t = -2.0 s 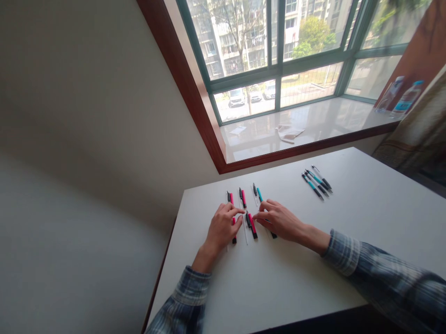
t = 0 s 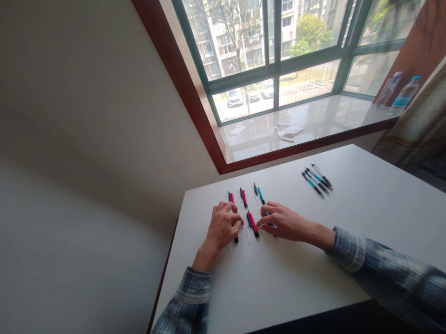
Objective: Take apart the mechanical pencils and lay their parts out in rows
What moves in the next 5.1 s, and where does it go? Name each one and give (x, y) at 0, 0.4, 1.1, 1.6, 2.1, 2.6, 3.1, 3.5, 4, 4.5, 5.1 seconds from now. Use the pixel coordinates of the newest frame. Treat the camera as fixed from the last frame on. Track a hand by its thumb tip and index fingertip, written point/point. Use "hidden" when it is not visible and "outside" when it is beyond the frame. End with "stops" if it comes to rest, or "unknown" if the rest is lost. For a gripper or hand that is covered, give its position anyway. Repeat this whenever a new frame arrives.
teal mechanical pencil barrel: (313, 185) (313, 185) (313, 185) (313, 185) (313, 185) (313, 185) (306, 184) (301, 187) (267, 205) (261, 218) (261, 210)
black pencil grip section: (305, 176) (305, 176) (305, 176) (305, 176) (305, 176) (305, 176) (301, 179) (292, 179) (256, 205) (252, 218) (254, 205)
small metal pencil tip: hidden hidden hidden hidden hidden hidden hidden hidden (249, 205) (244, 217) (249, 201)
left hand: (238, 220)/(243, 227) (241, 222)/(246, 228) (231, 218)/(242, 216) (225, 216)/(236, 210) (227, 215)/(237, 211) (227, 217)/(237, 212) (229, 215)/(237, 212) (231, 214)/(238, 213) (247, 220)/(242, 222) (246, 219)/(247, 227) (248, 197)/(257, 199)
right hand: (262, 228)/(258, 229) (262, 227)/(257, 229) (272, 198)/(264, 197) (272, 198)/(262, 196) (271, 197)/(261, 193) (275, 196)/(267, 192) (302, 183)/(300, 176) (296, 183)/(294, 181) (273, 206)/(276, 203) (269, 218)/(265, 219) (265, 217)/(263, 219)

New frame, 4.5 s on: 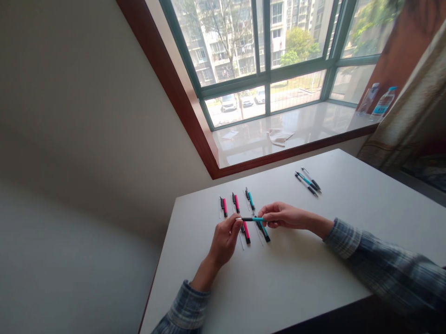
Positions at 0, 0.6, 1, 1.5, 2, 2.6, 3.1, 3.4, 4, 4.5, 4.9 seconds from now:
teal mechanical pencil barrel: (256, 219) (256, 211) (262, 216) (266, 219) (269, 218) (278, 205) (274, 209) (279, 198) (267, 184) (268, 184) (263, 203)
black pencil grip section: (247, 219) (249, 205) (253, 211) (258, 214) (259, 211) (271, 200) (268, 207) (272, 197) (262, 182) (261, 180) (254, 191)
small metal pencil tip: (239, 219) (244, 202) (248, 208) (254, 211) (252, 207) (258, 208) (259, 213) (270, 202) (259, 186) stops
left hand: (241, 220)/(242, 229) (242, 198)/(252, 200) (246, 205)/(253, 204) (254, 208)/(259, 207) (253, 209)/(257, 205) (259, 212)/(259, 208) (262, 218)/(261, 215) (260, 218)/(262, 211) (259, 220)/(264, 217) (257, 219)/(262, 217) (250, 208)/(250, 203)
right hand: (264, 218)/(260, 221) (260, 218)/(258, 221) (263, 215)/(260, 224) (263, 219)/(263, 221) (263, 213)/(260, 222) (263, 212)/(264, 212) (261, 214)/(263, 216) (272, 203)/(271, 205) (260, 185)/(260, 185) (260, 186)/(258, 180) (259, 197)/(251, 199)

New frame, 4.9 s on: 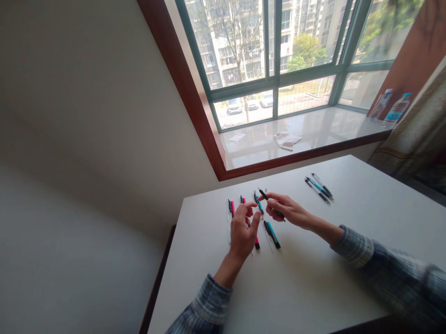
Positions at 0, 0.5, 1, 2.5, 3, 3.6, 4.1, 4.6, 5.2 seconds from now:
teal mechanical pencil barrel: (273, 207) (273, 227) (274, 230) (276, 226) stops
black pencil grip section: (264, 195) (266, 218) (264, 218) (261, 215) (262, 212) (261, 212) (248, 208) (241, 201) (249, 210)
left hand: (259, 212)/(259, 207) (260, 213)/(274, 209) (262, 211)/(269, 220) (266, 213)/(259, 216) (263, 215)/(265, 212) (266, 215)/(264, 209) (256, 209)/(253, 210) (240, 201)/(241, 197) (261, 210)/(261, 206)
right hand: (268, 201)/(260, 202) (271, 221)/(267, 233) (268, 219)/(265, 229) (266, 222)/(267, 227) (270, 220)/(270, 229) (270, 217)/(267, 224) (268, 227)/(266, 223) (269, 225)/(267, 222) (270, 220)/(268, 216)

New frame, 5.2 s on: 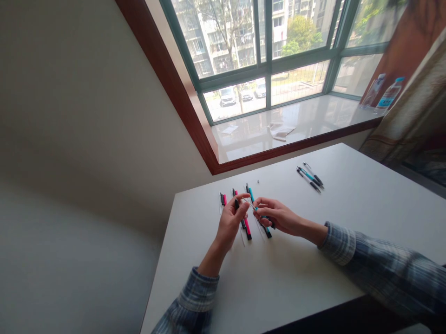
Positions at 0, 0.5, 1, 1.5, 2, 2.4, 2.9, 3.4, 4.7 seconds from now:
teal mechanical pencil barrel: (264, 218) (265, 218) (266, 209) (270, 199) (272, 198) (275, 194) (272, 196) (272, 197) (274, 184)
black pencil grip section: (236, 204) (224, 205) (222, 204) (206, 201) (220, 203) (219, 204) (220, 205) (222, 207) (249, 223)
thin pencil lead tube: (249, 205) (243, 202) (242, 202) (253, 189) (261, 192) (260, 194) (261, 195) (260, 194) (261, 198)
left hand: (248, 203)/(249, 199) (237, 197)/(237, 200) (236, 196)/(238, 199) (217, 191)/(218, 192) (231, 195)/(232, 198) (231, 196)/(232, 199) (232, 196)/(232, 200) (234, 198)/(235, 202) (258, 219)/(259, 219)
right hand: (257, 213)/(256, 209) (254, 214)/(255, 213) (254, 211)/(255, 214) (264, 201)/(267, 204) (268, 200)/(271, 202) (268, 197)/(265, 199) (264, 200)/(262, 203) (264, 200)/(262, 203) (267, 185)/(267, 186)

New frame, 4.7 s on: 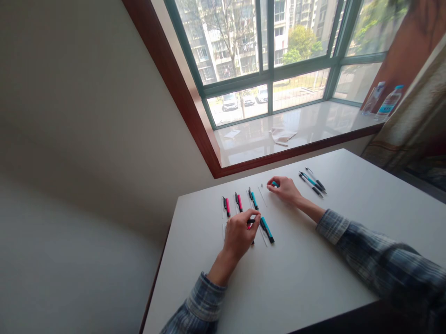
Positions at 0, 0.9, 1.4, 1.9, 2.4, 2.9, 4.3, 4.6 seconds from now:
teal mechanical pencil barrel: (276, 185) (274, 194) (269, 206) (275, 193) (274, 187) (279, 186) (275, 188) (275, 191)
black pencil grip section: (252, 221) (243, 203) (248, 201) (264, 188) (268, 185) (267, 188) stops
left hand: (260, 216)/(261, 217) (248, 205)/(249, 202) (251, 204)/(246, 199) (249, 204)/(249, 203) (246, 206)/(250, 205) (246, 207)/(250, 207) stops
right hand: (269, 186)/(268, 186) (263, 193)/(261, 194) (255, 211)/(256, 208) (266, 195)/(269, 197) (270, 190)/(275, 192) (274, 188)/(273, 188) (269, 189)/(272, 190) (267, 191)/(272, 193)

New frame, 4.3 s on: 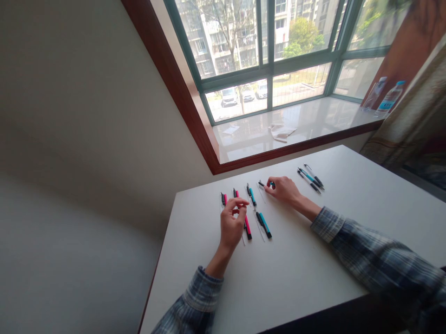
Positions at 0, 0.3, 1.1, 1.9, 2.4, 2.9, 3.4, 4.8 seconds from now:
teal mechanical pencil barrel: (272, 186) (272, 188) (271, 188) (259, 190) (254, 200) (254, 193) (274, 176) (264, 190)
left hand: (245, 206)/(249, 206) (245, 206)/(249, 205) (246, 207)/(251, 206) (249, 203)/(248, 199) (249, 204)/(247, 201) (248, 203)/(245, 201) (243, 201)/(240, 200) (243, 201)/(240, 199)
right hand: (266, 187)/(269, 188) (264, 189)/(269, 191) (264, 190)/(266, 190) (259, 194)/(256, 192) (256, 200)/(254, 194) (259, 191)/(258, 185) (272, 178)/(273, 177) (269, 194)/(266, 194)

